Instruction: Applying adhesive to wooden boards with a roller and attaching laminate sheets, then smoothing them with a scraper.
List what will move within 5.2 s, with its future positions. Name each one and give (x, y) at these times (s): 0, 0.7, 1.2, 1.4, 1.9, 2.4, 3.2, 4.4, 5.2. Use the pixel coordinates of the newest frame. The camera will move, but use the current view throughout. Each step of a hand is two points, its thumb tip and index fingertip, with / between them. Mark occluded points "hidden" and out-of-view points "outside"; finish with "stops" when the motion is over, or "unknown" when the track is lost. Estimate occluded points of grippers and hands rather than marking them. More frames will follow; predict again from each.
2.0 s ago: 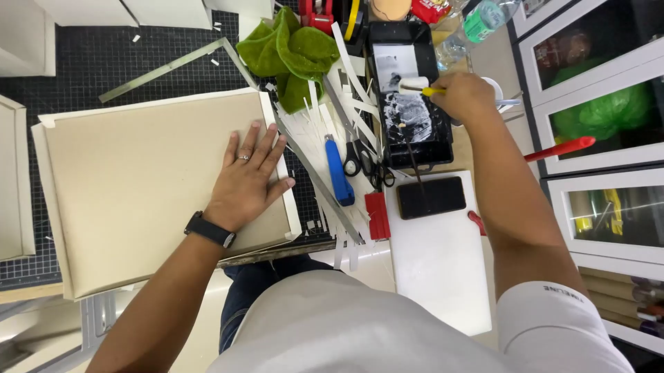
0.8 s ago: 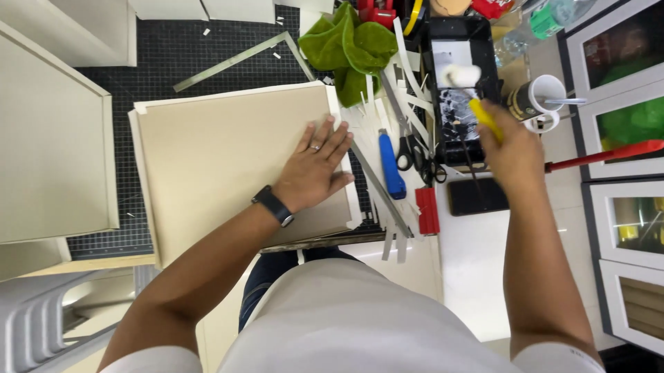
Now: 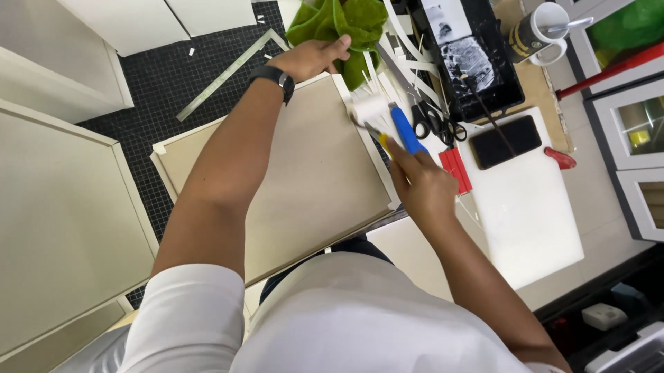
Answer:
small glue roller with yellow handle: (381, 134) (373, 116) (360, 93) (357, 89) (383, 143) (395, 171) (413, 196) (436, 234) (431, 236)
left hand: (348, 37)/(349, 57) (325, 22)/(342, 53) (321, 18)/(331, 45) (320, 19)/(330, 46) (317, 18)/(330, 48) (334, 20)/(341, 51) (399, 79)/(348, 97) (407, 120)/(375, 124) (346, 170)/(394, 138)
right hand: (396, 159)/(389, 141) (391, 143)/(384, 120) (378, 121)/(370, 98) (373, 117)/(367, 94) (406, 171)/(397, 146) (418, 197)/(408, 173) (437, 224)/(424, 201) (456, 264)/(448, 238) (449, 264)/(441, 238)

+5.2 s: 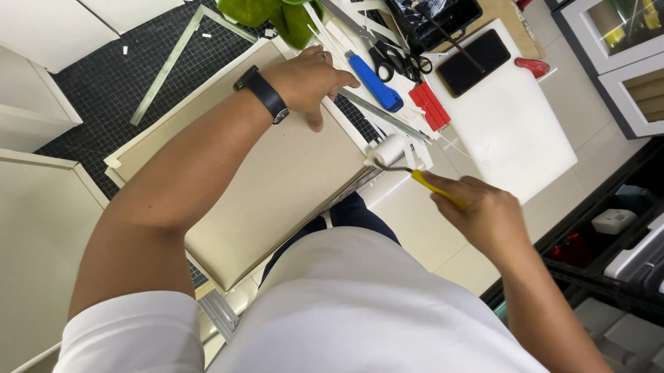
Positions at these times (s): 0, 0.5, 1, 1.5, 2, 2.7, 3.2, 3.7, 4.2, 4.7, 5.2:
small glue roller with yellow handle: (412, 172) (419, 166) (415, 171) (413, 162) (392, 139) (417, 144) outside (455, 7) stops
red plastic scraper: (430, 107) (430, 107) (430, 107) (430, 107) (430, 107) (430, 107) (430, 107) (427, 101) (425, 94) (429, 113) (453, 76)
left hand: (317, 134)/(357, 88) (316, 134)/(358, 88) (317, 133)/(358, 89) (306, 119)/(339, 63) (301, 110)/(331, 54) (300, 108)/(324, 51) (311, 104)/(346, 84) (294, 127)/(284, 95) (301, 121)/(295, 102) (302, 122)/(297, 103) (288, 117)/(283, 102)
right hand: (439, 197)/(425, 174) (446, 194)/(435, 169) (441, 197)/(429, 174) (442, 189)/(429, 167) (417, 167)/(407, 145) (446, 164)/(435, 143) (461, 22)/(459, 3) (385, 72)/(387, 65) (419, 105)/(429, 77) (427, 118)/(432, 91) (447, 72)/(453, 70)

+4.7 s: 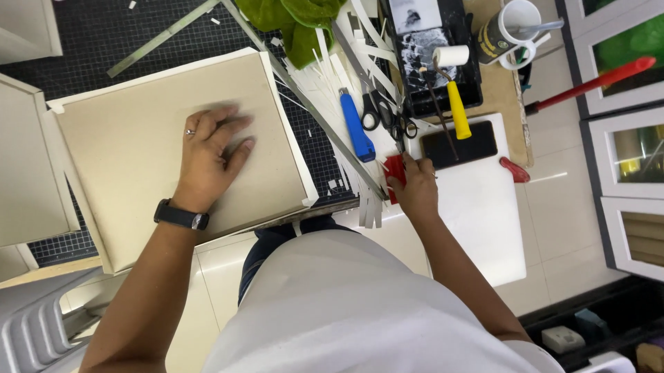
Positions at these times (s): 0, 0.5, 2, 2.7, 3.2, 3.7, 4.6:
red plastic scraper: (394, 176) (414, 155) (262, 54) (303, 185) (309, 199) (345, 208) (325, 118)
beige board with white laminate edges: (184, 155) (184, 155) (184, 155) (184, 155) (184, 155) (184, 155) (216, 158)
left hand: (251, 141)/(250, 121) (235, 132)/(234, 116) (256, 125)/(239, 97) (259, 123)/(241, 94) (258, 123)/(243, 99) (246, 123)/(233, 96) (144, 181)/(89, 128)
right hand: (391, 180)/(405, 157) (410, 149)/(419, 148) (265, 58)/(266, 44) (310, 189)/(298, 183) (314, 203)/(305, 194) (346, 207)/(354, 195) (316, 98)/(329, 93)

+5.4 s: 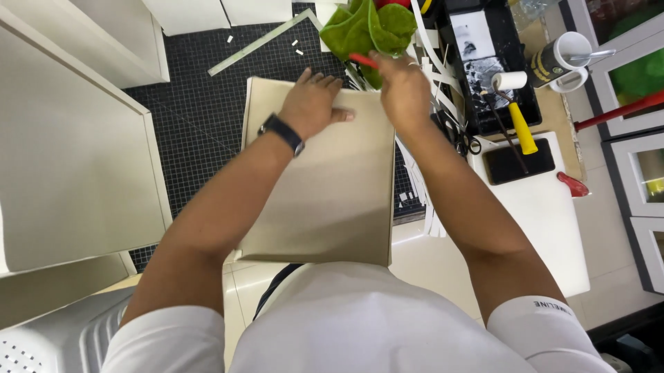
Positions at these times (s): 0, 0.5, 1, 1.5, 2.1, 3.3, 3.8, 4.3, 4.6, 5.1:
red plastic scraper: (364, 61) (343, 92) (347, 102) (346, 94) (352, 104) (314, 99) (277, 76) (267, 91) (261, 86) (258, 79)
left hand: (356, 115)/(341, 80) (340, 123)/(334, 98) (330, 99)/(332, 61) (326, 112)/(317, 84) (327, 115)/(319, 84) (318, 153)/(311, 121) (318, 174)/(312, 142) stops
right hand: (391, 71)/(373, 50) (360, 101)/(349, 88) (361, 110)/(352, 97) (364, 103)/(354, 90) (368, 115)/(357, 100) (339, 106)/(324, 99) (298, 81)/(284, 70) (285, 104)/(270, 87) (287, 99)/(267, 80) (288, 84)/(264, 69)

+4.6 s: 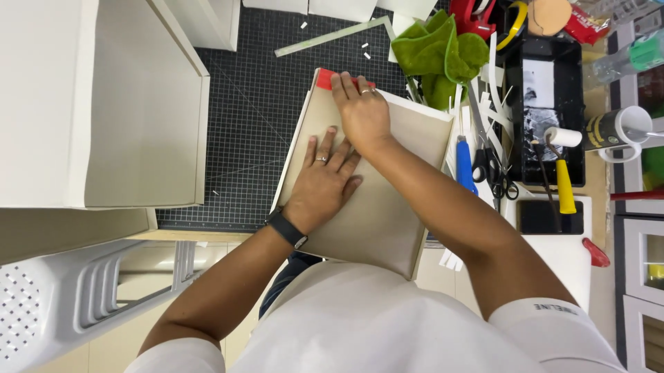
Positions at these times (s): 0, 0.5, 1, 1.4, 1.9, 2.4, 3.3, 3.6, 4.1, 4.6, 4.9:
red plastic scraper: (328, 80) (328, 72) (423, 81) (428, 102) (446, 150) (433, 85) (439, 86) (435, 131) (436, 87) (433, 145) (434, 199)
beige board with white laminate edges: (362, 174) (362, 174) (362, 168) (354, 170) (343, 150) (354, 147) stops
left hand: (360, 179)/(360, 150) (362, 179)/(363, 147) (304, 157)/(289, 125) (300, 113)/(302, 84) (367, 75)/(381, 57) (388, 86)/(400, 65) (387, 87)/(400, 68) (388, 85)/(407, 63) stops
right hand: (348, 98)/(336, 76) (355, 85)/(337, 65) (440, 87)/(430, 76) (435, 114)/(431, 102) (451, 155)/(451, 138) (448, 91)/(435, 74) (442, 92)/(442, 75) (447, 138)/(433, 125) (447, 93)/(439, 79) (442, 151)/(425, 143) (444, 201)/(431, 193)

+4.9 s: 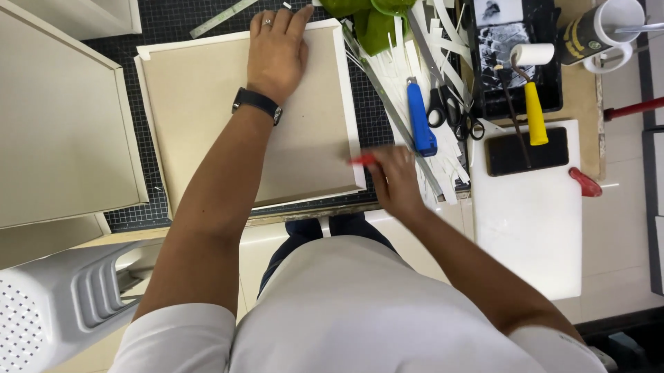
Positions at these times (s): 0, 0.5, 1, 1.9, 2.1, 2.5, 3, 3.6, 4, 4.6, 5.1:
red plastic scraper: (362, 161) (365, 174) (367, 182) (360, 188) (355, 164) (361, 175) (357, 157) (344, 67) (340, 28) (340, 39) (355, 70)
left hand: (297, 39)/(310, 8) (295, 41)/(308, 12) (296, 40)/(306, 13) (296, 45)/(308, 15) (296, 44)/(308, 14) (295, 43)/(308, 14) (298, 41)/(308, 11) (296, 42)/(309, 9) (295, 41)/(308, 7) (292, 37)/(308, 7) (306, 55)/(309, 46)
right hand: (372, 161)/(359, 155) (376, 179)/(368, 169) (377, 188)/(369, 179) (379, 188)/(360, 176) (378, 169)/(357, 154) (383, 180)/(362, 165) (385, 163)/(357, 146) (367, 68)/(344, 52) (361, 36)/(339, 13) (364, 48)/(341, 21) (356, 78)/(358, 63)

